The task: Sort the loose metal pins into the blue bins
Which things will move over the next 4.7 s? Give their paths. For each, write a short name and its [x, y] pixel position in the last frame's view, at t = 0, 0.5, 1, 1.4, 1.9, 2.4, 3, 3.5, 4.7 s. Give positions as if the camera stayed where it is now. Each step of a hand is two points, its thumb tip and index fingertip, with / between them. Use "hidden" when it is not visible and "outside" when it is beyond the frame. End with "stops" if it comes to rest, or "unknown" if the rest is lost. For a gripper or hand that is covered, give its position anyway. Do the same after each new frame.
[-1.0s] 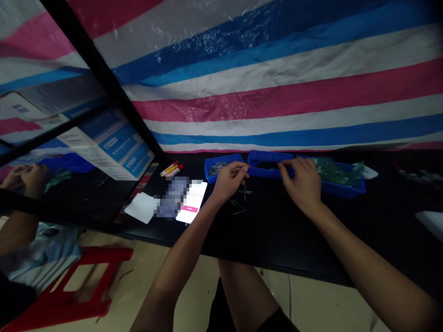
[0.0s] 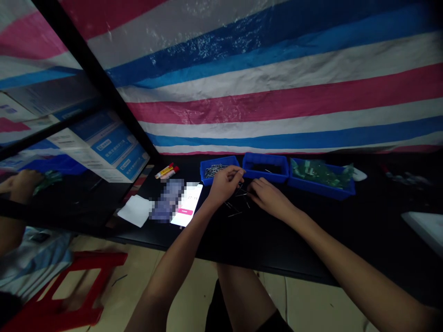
thin metal pin: [243, 194] [248, 195] [252, 181] [243, 170] hidden hidden hidden hidden hidden
thin metal pin: hidden hidden hidden hidden hidden [251, 185] [251, 182] [259, 171] hidden
left hand: [243, 171]/[245, 173] [243, 172]/[244, 173] [248, 181]/[248, 183] [238, 171]/[238, 171] [229, 164]/[220, 150] [243, 172]/[245, 169] [250, 180]/[249, 181] [247, 174]/[246, 169] [251, 186]/[251, 188]
right hand: [250, 194]/[249, 195] [257, 192]/[254, 189] [257, 184]/[253, 179] [254, 187]/[247, 178] [252, 193]/[249, 194] [254, 186]/[251, 185] [254, 184]/[254, 175] [266, 175]/[262, 172] [255, 186]/[253, 189]

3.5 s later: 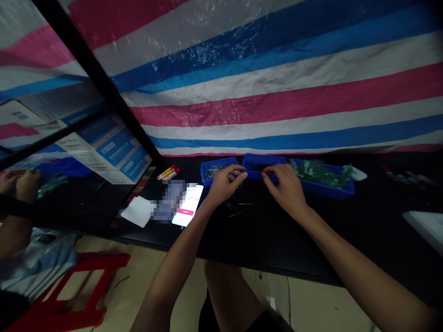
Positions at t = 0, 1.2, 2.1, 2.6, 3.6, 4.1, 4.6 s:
thin metal pin: hidden [250, 185] [264, 171] [263, 170] [259, 166] [245, 175] hidden
left hand: [246, 175]/[245, 170] [250, 187]/[251, 189] [246, 180]/[246, 183] [247, 181]/[247, 184] [247, 179]/[247, 182] [244, 176]/[245, 179] [223, 164]/[223, 162]
right hand: [265, 176]/[261, 173] [254, 187]/[252, 189] [265, 173]/[267, 176] [265, 173]/[267, 175] [262, 175]/[258, 169] [249, 190]/[242, 177] [248, 193]/[243, 185]

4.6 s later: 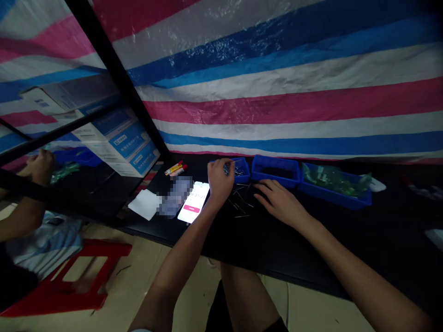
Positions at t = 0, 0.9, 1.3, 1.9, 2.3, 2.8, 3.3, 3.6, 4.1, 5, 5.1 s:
thin metal pin: hidden [250, 195] [259, 185] [238, 169] hidden hidden hidden hidden hidden hidden hidden
left hand: [234, 163]/[233, 162] [237, 165]/[239, 161] [258, 182]/[257, 185] [239, 165]/[238, 168] [232, 164]/[231, 157] [233, 163]/[232, 158] [234, 164]/[235, 159] [237, 166]/[239, 162] [240, 167]/[242, 163] stops
right hand: [257, 195]/[252, 186] [257, 196]/[256, 198] [264, 187]/[261, 188] [265, 186]/[259, 177] [249, 203]/[239, 191] [243, 218]/[240, 213] [252, 202]/[249, 204] [258, 191]/[253, 192] [262, 184]/[261, 183] [258, 195]/[252, 189] [256, 198]/[251, 194]

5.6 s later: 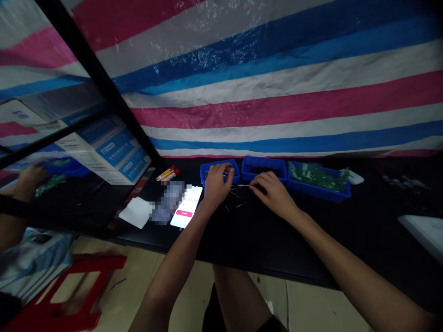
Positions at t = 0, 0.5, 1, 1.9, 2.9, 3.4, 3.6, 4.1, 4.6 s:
thin metal pin: hidden hidden [240, 204] [249, 180] hidden hidden hidden hidden hidden
left hand: [232, 169]/[233, 165] [249, 184]/[248, 177] [225, 168]/[224, 162] [244, 176]/[244, 174] [223, 163]/[210, 152] [226, 166]/[224, 159] stops
right hand: [252, 187]/[250, 188] [257, 182]/[254, 183] [247, 198]/[244, 197] [256, 183]/[256, 177] [243, 201]/[243, 196] [246, 202]/[245, 204] [250, 200]/[245, 200] [272, 172]/[271, 169] [248, 196]/[237, 191]

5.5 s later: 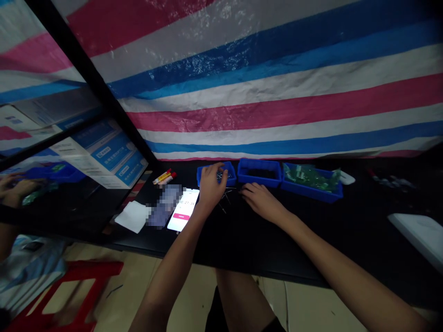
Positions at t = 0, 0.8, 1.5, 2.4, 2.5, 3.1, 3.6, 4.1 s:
thin metal pin: hidden hidden hidden hidden hidden [233, 198] [236, 191] [241, 185]
left hand: [226, 171]/[226, 165] [229, 172]/[230, 170] [241, 184]/[241, 183] [218, 168]/[217, 164] [218, 168]/[218, 164] [220, 169]/[220, 165] [220, 169]/[220, 165] [242, 188]/[242, 181]
right hand: [245, 196]/[239, 195] [248, 191]/[243, 184] [247, 190]/[242, 177] [238, 204]/[235, 206] [240, 203]/[236, 206] [241, 201]/[237, 200] [244, 193]/[241, 195] [248, 188]/[244, 185]

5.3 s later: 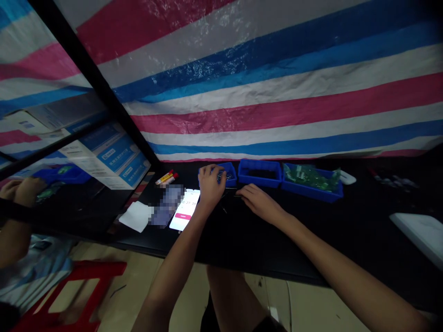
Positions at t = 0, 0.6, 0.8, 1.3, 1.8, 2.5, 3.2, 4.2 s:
thin metal pin: hidden [233, 188] [233, 188] [245, 192] [244, 186] [249, 185] hidden hidden
left hand: [224, 173]/[225, 170] [224, 172]/[225, 169] [224, 172]/[224, 169] [224, 171]/[225, 169] [241, 182]/[242, 182] [245, 187]/[245, 186] [222, 171]/[220, 168] [236, 179]/[237, 180]
right hand: [244, 197]/[234, 196] [247, 191]/[237, 187] [247, 192]/[238, 189] [247, 193]/[242, 194] [245, 189]/[246, 179] [249, 187]/[246, 181] [237, 205]/[229, 195] [249, 198]/[245, 197]

